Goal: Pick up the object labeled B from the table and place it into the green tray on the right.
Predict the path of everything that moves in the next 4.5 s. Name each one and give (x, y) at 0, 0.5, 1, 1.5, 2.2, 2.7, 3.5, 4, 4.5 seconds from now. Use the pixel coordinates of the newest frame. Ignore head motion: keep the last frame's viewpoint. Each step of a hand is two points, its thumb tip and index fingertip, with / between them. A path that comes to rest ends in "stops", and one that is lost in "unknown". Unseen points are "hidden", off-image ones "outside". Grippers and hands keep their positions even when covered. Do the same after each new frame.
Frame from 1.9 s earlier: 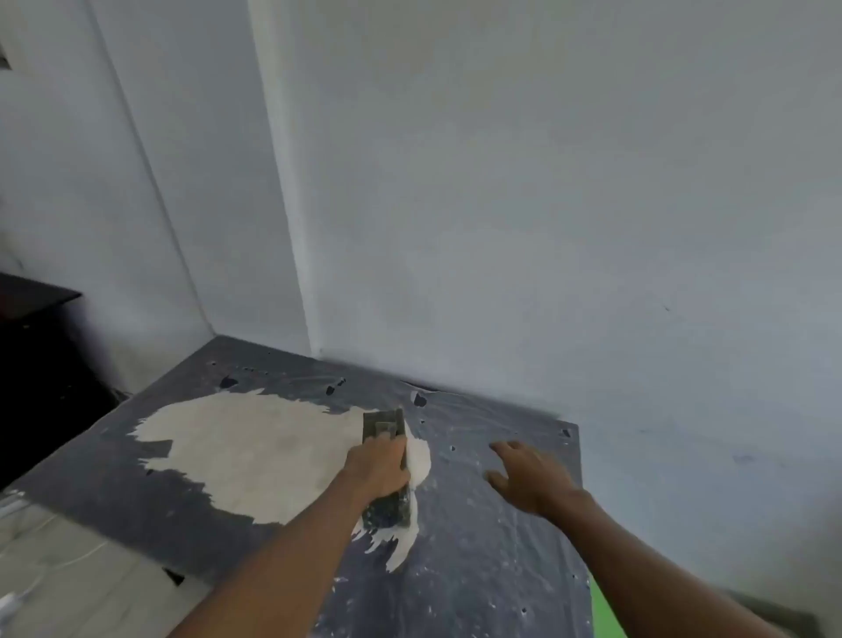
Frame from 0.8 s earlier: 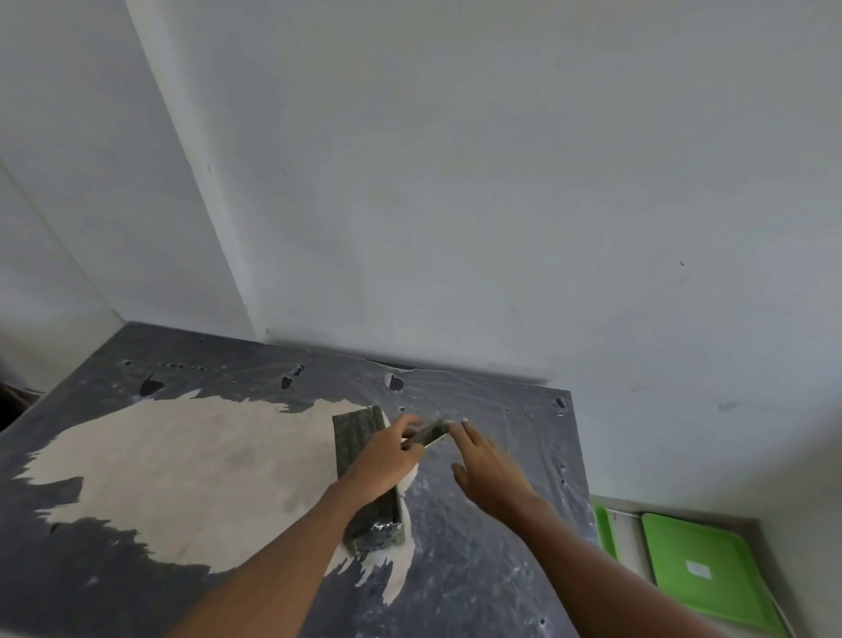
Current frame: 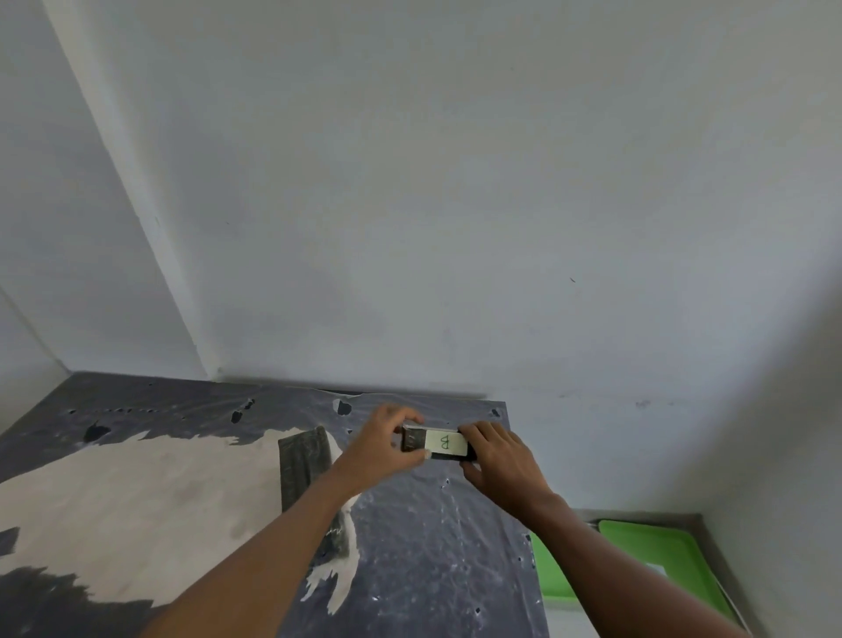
small black block labeled B: (438, 443) (493, 459) (521, 472) (528, 481) (745, 497) (840, 534) (680, 582) (658, 569) (639, 547)
left hand: (427, 454)/(423, 427) (478, 483)/(467, 459) (509, 485)/(501, 475) (514, 492)/(517, 457) (731, 516)/(717, 484) (801, 540)/(780, 520) (636, 574)/(632, 561) (619, 570)/(614, 558) (600, 568)/(594, 557)
right hand: (464, 463)/(460, 434) (507, 482)/(524, 437) (523, 465)/(541, 428) (534, 495)/(534, 469) (756, 514)/(746, 483) outside/(836, 524) (688, 594)/(683, 575) (666, 576)/(660, 563) (650, 555)/(643, 543)

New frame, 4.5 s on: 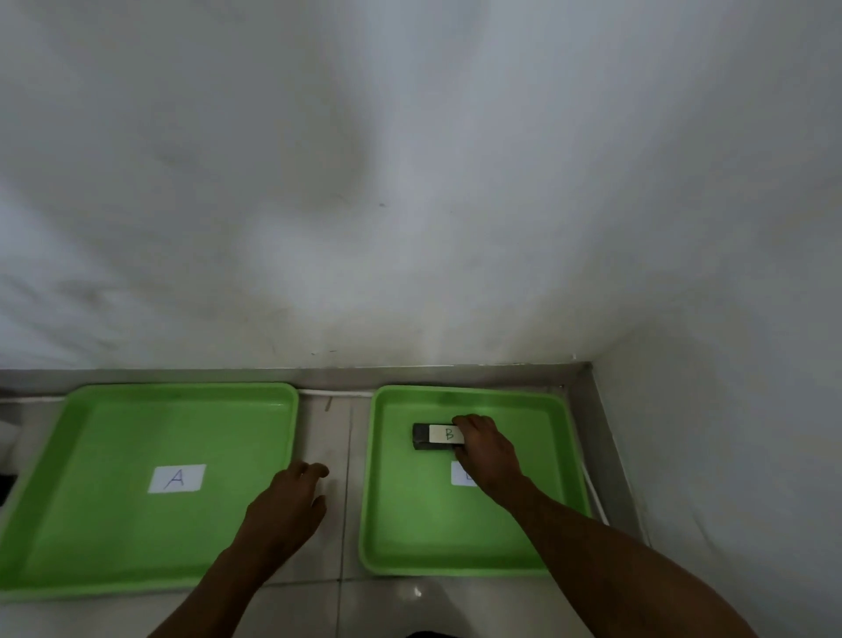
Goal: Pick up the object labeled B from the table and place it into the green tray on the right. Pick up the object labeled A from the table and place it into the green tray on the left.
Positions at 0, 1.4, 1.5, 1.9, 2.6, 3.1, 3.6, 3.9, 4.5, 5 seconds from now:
left hand: (323, 495)/(326, 467) outside unknown
right hand: (463, 447)/(457, 423) outside/(394, 621) unknown

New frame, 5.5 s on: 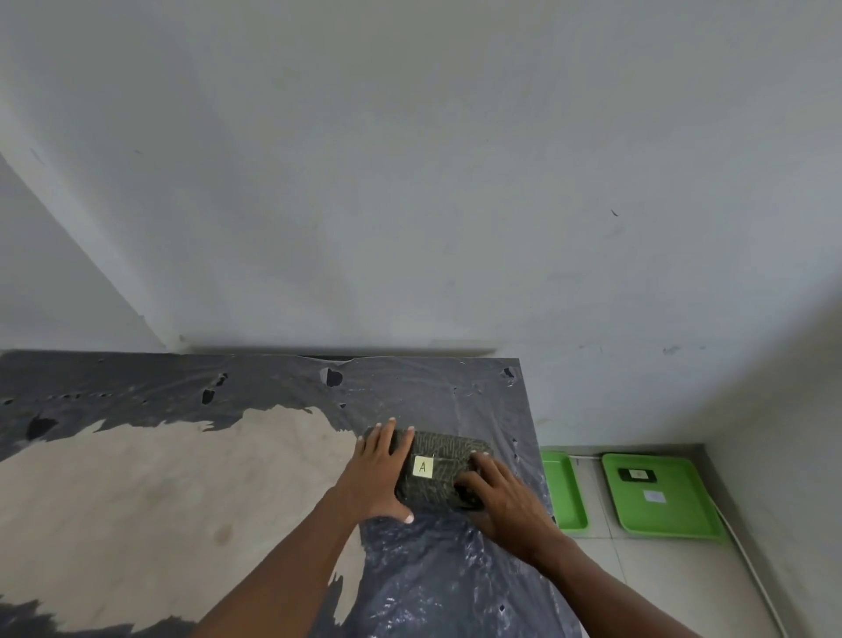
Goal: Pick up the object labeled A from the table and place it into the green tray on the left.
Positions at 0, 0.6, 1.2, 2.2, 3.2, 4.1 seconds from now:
large black wrapped box labeled A: (429, 470) (463, 470) (609, 496) (700, 523) (561, 493) (524, 469)
left hand: (413, 519)/(410, 428) (448, 524)/(441, 441) (639, 565)/(600, 464) (736, 582)/(697, 486) (572, 527)/(559, 477) (526, 487)/(528, 451)
right hand: (466, 514)/(460, 480) (503, 508)/(514, 440) (684, 556)/(677, 456) (786, 578)/(784, 493) (605, 530)/(613, 489) (569, 537)/(571, 503)

